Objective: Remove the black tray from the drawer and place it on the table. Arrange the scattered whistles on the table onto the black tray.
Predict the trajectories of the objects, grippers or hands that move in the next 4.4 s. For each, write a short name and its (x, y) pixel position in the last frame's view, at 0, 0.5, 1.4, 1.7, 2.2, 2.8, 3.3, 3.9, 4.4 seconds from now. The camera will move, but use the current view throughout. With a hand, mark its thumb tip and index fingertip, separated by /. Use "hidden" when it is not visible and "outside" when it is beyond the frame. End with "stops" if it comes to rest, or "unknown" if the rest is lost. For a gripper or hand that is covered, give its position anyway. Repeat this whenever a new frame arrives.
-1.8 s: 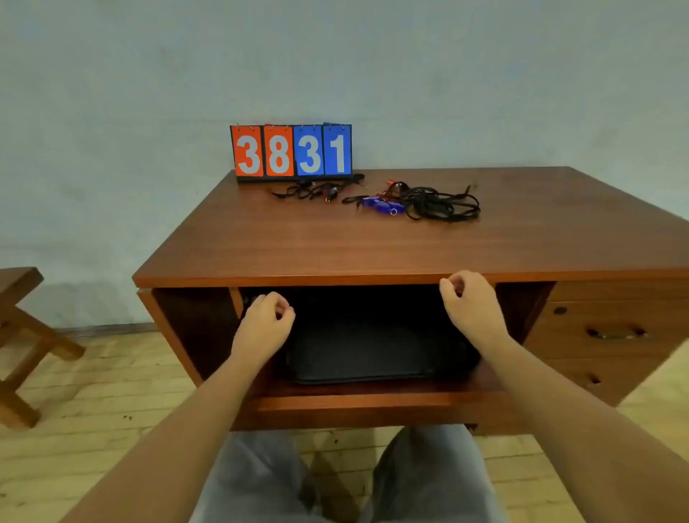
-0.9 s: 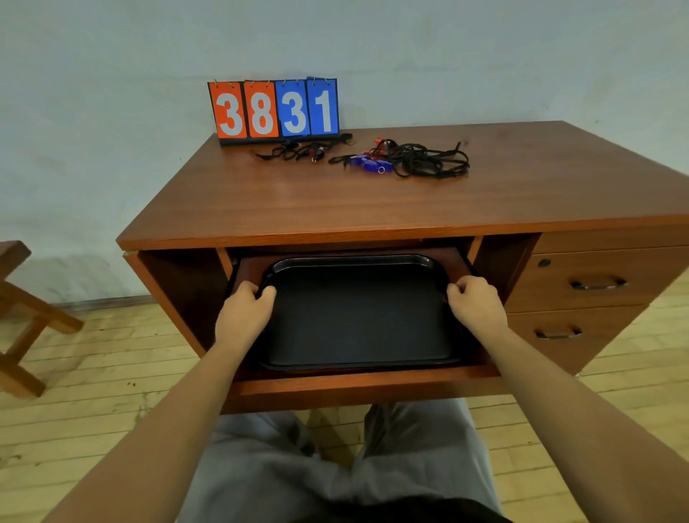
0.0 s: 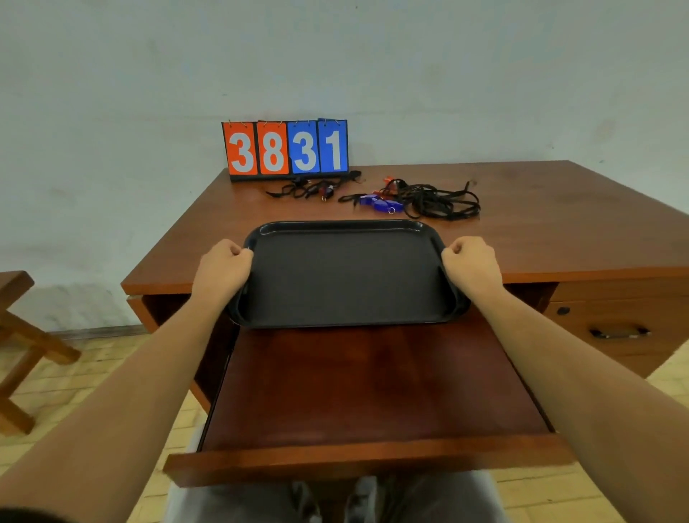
black tray: (348, 274) (342, 253) (351, 250) stops
blue whistle: (390, 205) (390, 205) (390, 205) (387, 203) (402, 190) (426, 185) (406, 176) (387, 188) (386, 179)
blue whistle: (379, 204) (379, 204) (379, 204) (379, 204) (379, 204) (379, 204) (374, 200) (316, 184) hidden
red whistle: (383, 194) (383, 194) (383, 194) (383, 194) (383, 194) (383, 194) (380, 194) (376, 195) (370, 177)
left hand: (243, 253)/(241, 264) (257, 233)/(255, 240) (372, 200)/(376, 192) (369, 202)/(369, 193) (380, 179)/(376, 166) (359, 156)/(363, 150) (377, 205)/(384, 203) (330, 174)/(328, 171) (339, 185)/(332, 188)
right hand: (453, 255)/(449, 267) (433, 235)/(435, 242) (391, 200)/(394, 197) (389, 202)/(392, 204) (399, 194)/(405, 190) (421, 190)/(426, 182) (397, 182)/(398, 178) (377, 197)/(379, 193) (372, 180)/(370, 175)

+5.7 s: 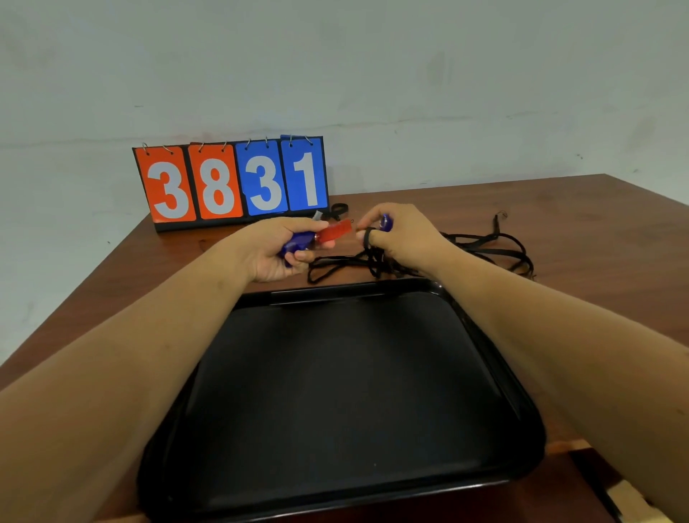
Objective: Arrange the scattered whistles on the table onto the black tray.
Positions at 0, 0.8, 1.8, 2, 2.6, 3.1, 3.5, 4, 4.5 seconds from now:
blue whistle: (385, 222) (396, 222) (347, 179) (268, 207) (113, 311) (125, 324) (152, 300) (228, 323) (223, 335)
blue whistle: (298, 244) (269, 233) (205, 248) (177, 271) (86, 339) (111, 362) (130, 379) stops
red whistle: hidden (388, 220) (329, 180) (245, 214) (114, 311) (133, 302) (152, 290) (177, 287) (141, 320)
red whistle: (335, 232) (293, 219) (223, 226) (187, 244) (70, 306) (83, 350) (114, 361) stops
black whistle: (318, 218) hidden hidden hidden hidden (97, 298) (143, 321) (153, 322) (153, 322)
black whistle: hidden hidden hidden hidden hidden (156, 354) (174, 333) stops
left hand: (327, 227)/(327, 238) (290, 216)/(290, 226) (230, 222)/(242, 234) (198, 240)/(217, 252) (110, 291)/(139, 290) (113, 297)/(124, 295) (135, 300)/(141, 293) (169, 285)/(178, 272) (134, 315)/(149, 304)
right hand: (360, 234)/(358, 226) (382, 230)/(387, 211) (332, 192)/(333, 180) (248, 227)/(250, 211) (100, 330)/(115, 306) (121, 349)/(133, 319) (143, 319)/(151, 299) (228, 334)/(238, 311) (242, 340)/(223, 319)

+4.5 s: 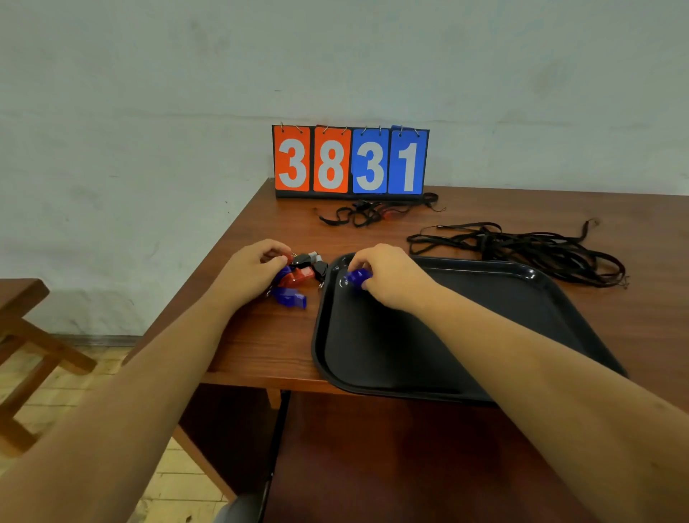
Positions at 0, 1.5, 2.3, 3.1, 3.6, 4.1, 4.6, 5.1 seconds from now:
blue whistle: (290, 298) (290, 298) (287, 295) (287, 291) (284, 277) (314, 261) (420, 268) (397, 264)
red whistle: (286, 259) (300, 232) (384, 259) (366, 261) (371, 268) stops
left hand: (284, 253)/(291, 248) (288, 230)/(290, 213) (297, 299)/(294, 278) (295, 297)/(295, 277) (291, 283)/(289, 264) (302, 254)/(309, 261) (281, 272)/(285, 253) (280, 266)/(281, 251)
right hand: (365, 286)/(349, 268) (324, 236)/(331, 229) (383, 260)/(392, 268) (364, 267)/(374, 274) (365, 254)/(377, 270) (320, 262)/(322, 247) (410, 263)/(421, 250) (392, 256)/(402, 265)

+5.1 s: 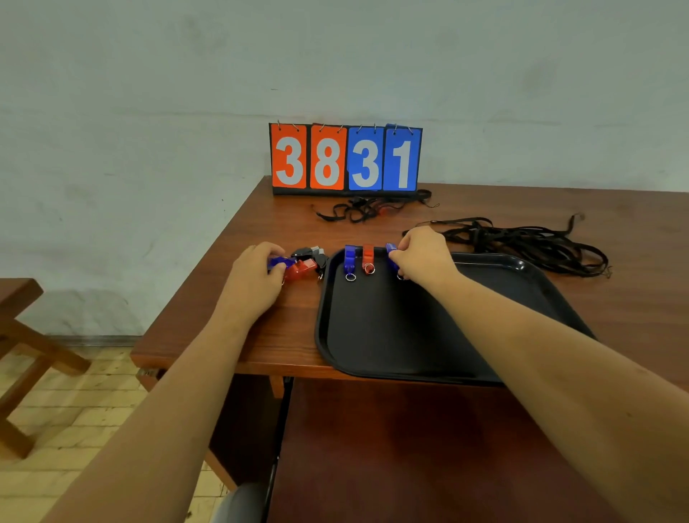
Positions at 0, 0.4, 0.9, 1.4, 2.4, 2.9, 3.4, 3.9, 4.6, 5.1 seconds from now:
blue whistle: (280, 262) (279, 253) (340, 248) (390, 249) (407, 256) (408, 260) stops
red whistle: (301, 269) (301, 269) hidden hidden (300, 264) (363, 260) (408, 234) (441, 259) (429, 261) (429, 261)
black whistle: (306, 253) (306, 253) (306, 253) (306, 253) (306, 253) (305, 254) (304, 254) (304, 254) (305, 254) (375, 220)
left hand: (281, 260)/(281, 245) (278, 253)/(273, 241) (328, 251)/(331, 245) (338, 243)/(349, 241) (305, 264)/(303, 248) (367, 269)/(364, 248) (361, 229)/(363, 223) (306, 252)/(303, 242) (294, 249)/(292, 240) (354, 219)/(359, 215)
right hand: (389, 250)/(399, 258) (378, 254)/(394, 258) (345, 238)/(341, 237) (399, 250)/(400, 255) (404, 258)/(419, 268) (374, 253)/(373, 255) (416, 233)/(415, 231) (430, 254)/(443, 264) (424, 242)/(435, 260) (380, 235)/(379, 216)

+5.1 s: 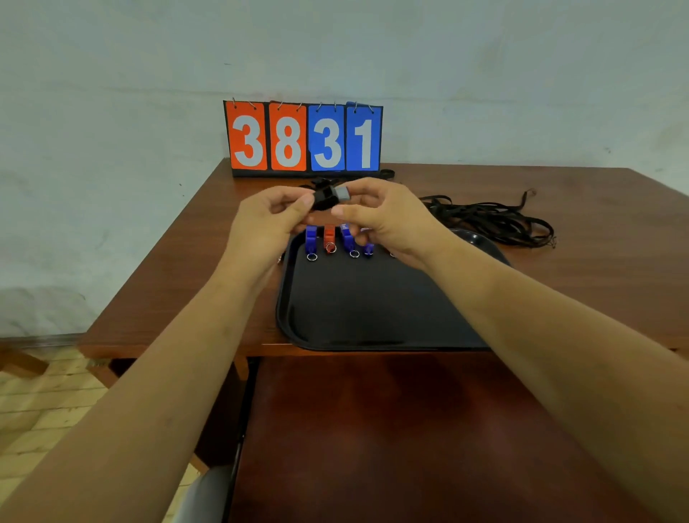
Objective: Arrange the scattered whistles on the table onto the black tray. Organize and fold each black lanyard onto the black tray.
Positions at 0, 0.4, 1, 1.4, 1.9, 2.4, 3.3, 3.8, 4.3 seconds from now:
black whistle: (329, 196) (387, 188) (412, 235) (408, 234) (408, 241) stops
black whistle: (281, 241) (282, 241) (282, 240) (279, 237) (280, 218) (356, 203) (429, 238) stops
left hand: (308, 197)/(313, 192) (310, 196)/(314, 201) (283, 238)/(285, 230) (277, 237)/(278, 225) (267, 221)/(269, 205) (354, 217)/(346, 198) (288, 244)/(285, 241) (282, 225)/(278, 219) (309, 183)/(313, 176)
right hand: (334, 211)/(334, 193) (385, 187)/(379, 189) (413, 234)/(418, 238) (401, 232)/(413, 241) (384, 208)/(392, 212) (360, 208)/(351, 215) (425, 234)/(433, 246) (429, 210)/(438, 211) (382, 184)/(386, 185)

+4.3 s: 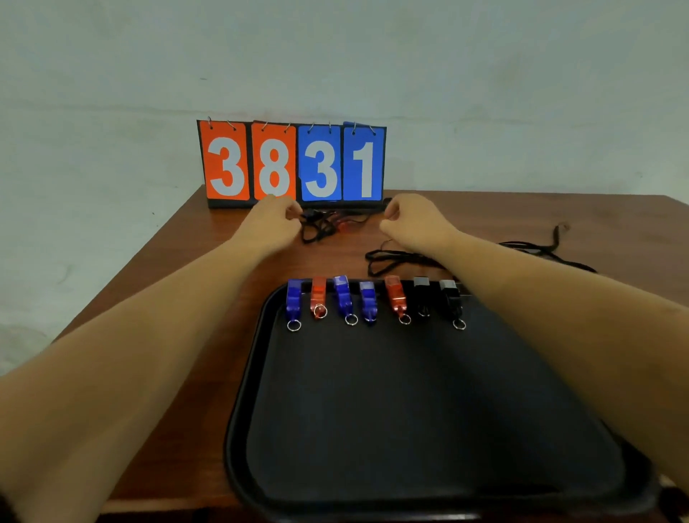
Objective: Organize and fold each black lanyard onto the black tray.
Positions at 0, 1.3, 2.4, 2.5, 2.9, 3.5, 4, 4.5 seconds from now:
red whistle: (343, 225) (402, 186) (398, 197) (397, 196) (434, 194) (514, 267) (474, 330) (525, 288)
black whistle: (309, 216) (360, 186) (375, 222) (374, 222) (400, 225) (442, 289) (392, 353) (397, 351)
black lanyard: (321, 224) (380, 227) (411, 249) (413, 246) (440, 243) (452, 259) stops
bundle of black lanyards: (506, 257) (506, 257) (525, 276) (533, 275) (563, 272) outside stops
left hand: (296, 219)/(302, 210) (362, 158)/(362, 185) (389, 173)/(388, 192) (388, 171)/(387, 189) (423, 171)/(428, 192) (496, 242)/(480, 252) (456, 303)/(440, 307) (411, 347)/(410, 317)
right hand: (386, 222)/(391, 222) (404, 165)/(417, 191) (467, 268)/(450, 253) (484, 270)/(467, 251) (537, 267)/(532, 245) (561, 245)/(545, 236) (465, 317)/(448, 314) (507, 277)/(504, 271)

